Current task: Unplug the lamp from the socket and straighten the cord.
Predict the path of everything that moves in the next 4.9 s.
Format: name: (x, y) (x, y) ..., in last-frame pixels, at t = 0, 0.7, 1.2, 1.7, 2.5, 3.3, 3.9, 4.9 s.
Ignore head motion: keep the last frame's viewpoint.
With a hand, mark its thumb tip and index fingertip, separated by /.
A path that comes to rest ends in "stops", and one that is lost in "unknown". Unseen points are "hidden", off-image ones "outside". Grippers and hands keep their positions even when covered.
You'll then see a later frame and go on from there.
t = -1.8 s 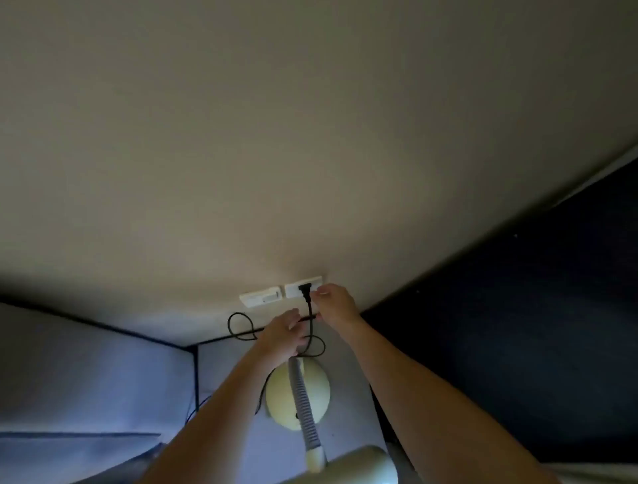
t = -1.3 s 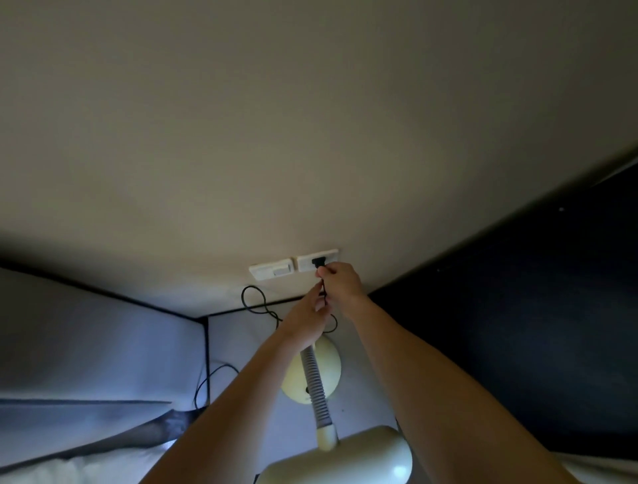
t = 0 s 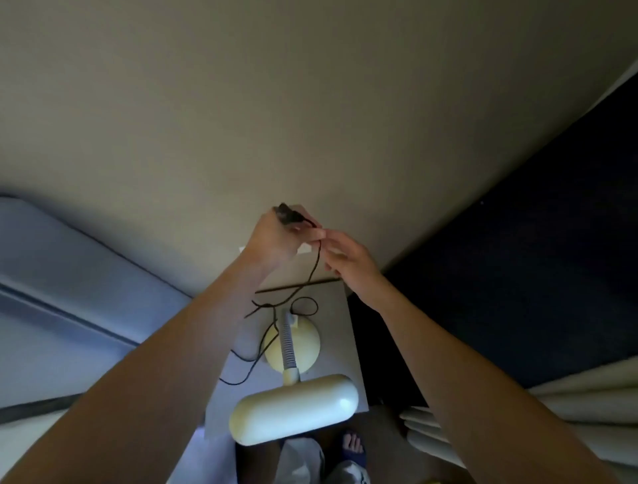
black power cord with plug: (307, 281) (264, 253) (216, 247) (254, 251) (301, 188) (337, 295) outside (207, 336)
left hand: (317, 238)/(313, 236) (228, 152)/(222, 148) (203, 266)/(222, 245) (230, 214)/(243, 227) (242, 216)/(251, 187) (188, 367)/(196, 372) outside (191, 363)/(194, 370)
right hand: (323, 250)/(316, 239) (263, 241)/(268, 250) (260, 213)/(267, 192) (295, 129)/(302, 111) (333, 201)/(336, 205) (461, 250)/(457, 264) (403, 433)/(383, 435) (210, 369)/(212, 372)

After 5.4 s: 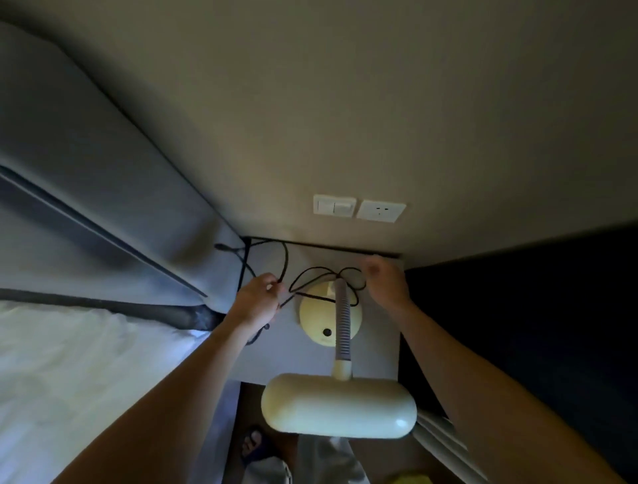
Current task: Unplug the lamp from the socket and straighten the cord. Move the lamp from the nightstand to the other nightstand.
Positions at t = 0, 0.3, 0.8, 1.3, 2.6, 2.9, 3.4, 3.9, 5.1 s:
cream gooseneck desk lamp: (343, 344) (343, 344) (299, 343) (270, 370) hidden hidden hidden hidden hidden
black power cord with plug: (285, 269) (307, 279) (291, 302) (277, 341) hidden hidden hidden hidden hidden
left hand: (278, 284)/(283, 293) (355, 299)/(342, 307) (314, 352)/(311, 342) (273, 406)/(285, 395) unknown
right hand: (365, 269)/(355, 275) (340, 275)/(336, 286) (335, 323)/(338, 296) (330, 350)/(335, 351) unknown

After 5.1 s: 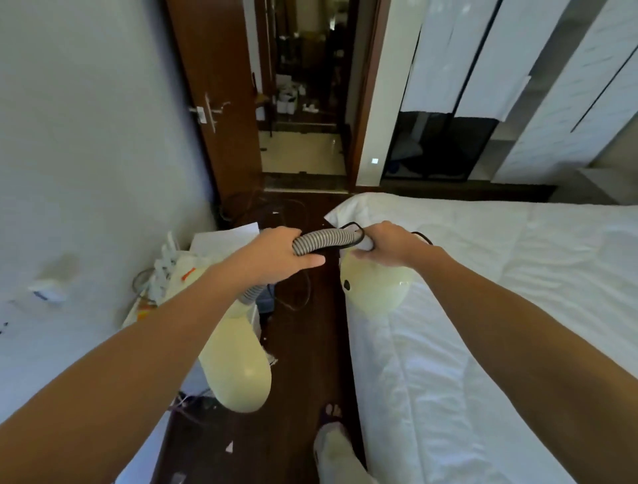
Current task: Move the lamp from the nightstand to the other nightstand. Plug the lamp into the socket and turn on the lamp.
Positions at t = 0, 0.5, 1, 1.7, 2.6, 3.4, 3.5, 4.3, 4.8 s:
cream gooseneck desk lamp: (303, 245) (313, 143) (317, 98) (403, 73) (502, 84) (591, 90) (605, 91) outside (635, 152)
black power cord with plug: (284, 210) (310, 102) (314, 68) (406, 49) (509, 66) (598, 74) (612, 75) outside outside
left hand: (325, 258)/(306, 256) (335, 136)/(321, 138) (327, 94)/(322, 96) (406, 68)/(402, 65) (500, 80)/(500, 77) (596, 83)/(595, 83) (610, 83)/(608, 84) outside outside
right hand: (352, 255)/(355, 248) (346, 151)/(346, 149) (341, 105)/(344, 106) (418, 84)/(421, 85) (520, 94)/(523, 93) (615, 100)/(621, 99) (626, 101)/(632, 99) outside outside

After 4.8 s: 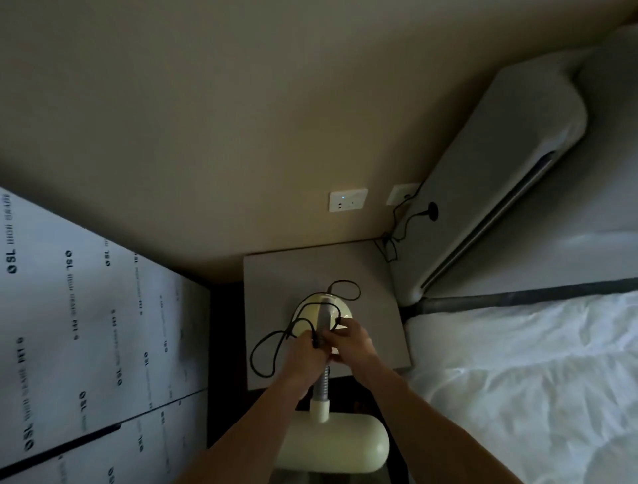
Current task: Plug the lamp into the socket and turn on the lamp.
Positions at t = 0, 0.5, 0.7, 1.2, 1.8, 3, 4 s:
cream gooseneck desk lamp: (322, 371) (327, 347) stops
black power cord with plug: (291, 329) (299, 317) (343, 304) (386, 365) (150, 457) (364, 310) (503, 239)
left hand: (329, 346)/(329, 344) (311, 337)/(312, 335) (293, 336)/(301, 336) (230, 390)/(248, 394) (24, 406)/(61, 392) (320, 239)/(327, 244) (294, 145)/(306, 163)
right hand: (322, 334)/(330, 324) (351, 321)/(353, 322) (393, 332)/(390, 333) (425, 425)/(418, 429) (270, 401)/(274, 386) (398, 193)/(364, 173) (552, 213)/(527, 205)

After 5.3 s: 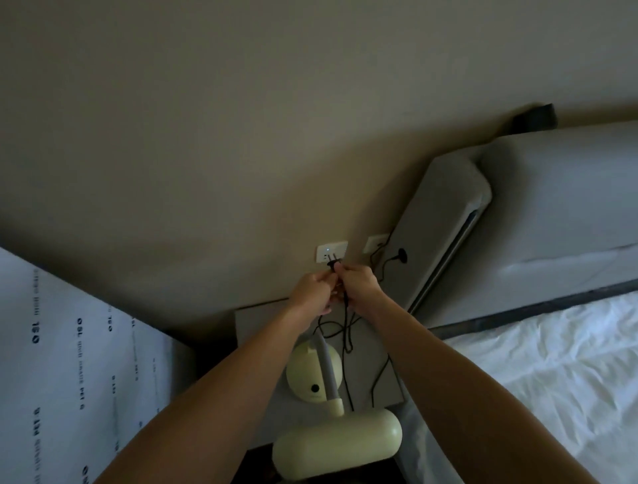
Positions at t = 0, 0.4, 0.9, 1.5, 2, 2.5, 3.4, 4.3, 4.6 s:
cream gooseneck desk lamp: (332, 389) (332, 389) (332, 389) (332, 389) (332, 389) (332, 389) (332, 389) (322, 375) (323, 382)
black power cord with plug: (346, 314) (337, 319) (329, 318) (356, 323) (344, 373) (326, 322) (339, 301) stops
left hand: (334, 274)/(342, 278) (326, 273)/(325, 269) (329, 269)/(334, 271) (332, 267)/(336, 265) (329, 261)/(333, 261) (325, 274)/(331, 271) (320, 374)/(324, 360) (337, 455)/(320, 421) (335, 464)/(318, 439)
right hand: (331, 266)/(327, 276) (326, 265)/(324, 272) (328, 268)/(325, 268) (326, 268)/(329, 265) (324, 264)/(331, 262) (322, 261)/(327, 265) (372, 353)/(367, 347) (391, 402)/(376, 398) (397, 406)/(386, 405)

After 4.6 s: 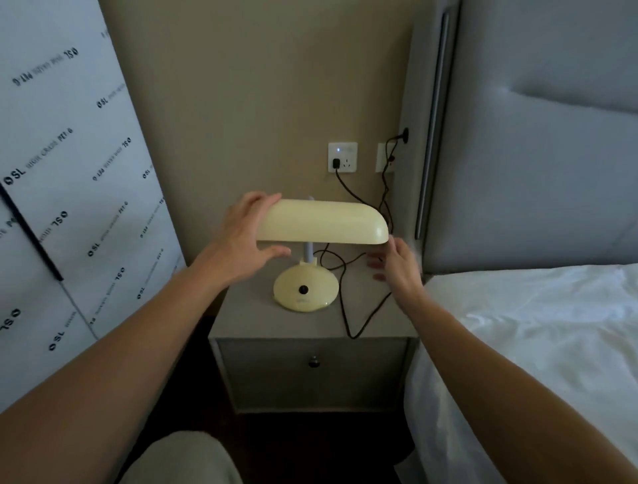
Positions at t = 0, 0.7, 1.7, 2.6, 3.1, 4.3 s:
left hand: (292, 250)/(276, 195) (272, 267)/(237, 242) (282, 347)/(276, 330) (279, 355)/(274, 346) stops
right hand: (385, 236)/(373, 242) (310, 313)/(304, 283) (303, 320)/(307, 283) (309, 316)/(309, 281) stops

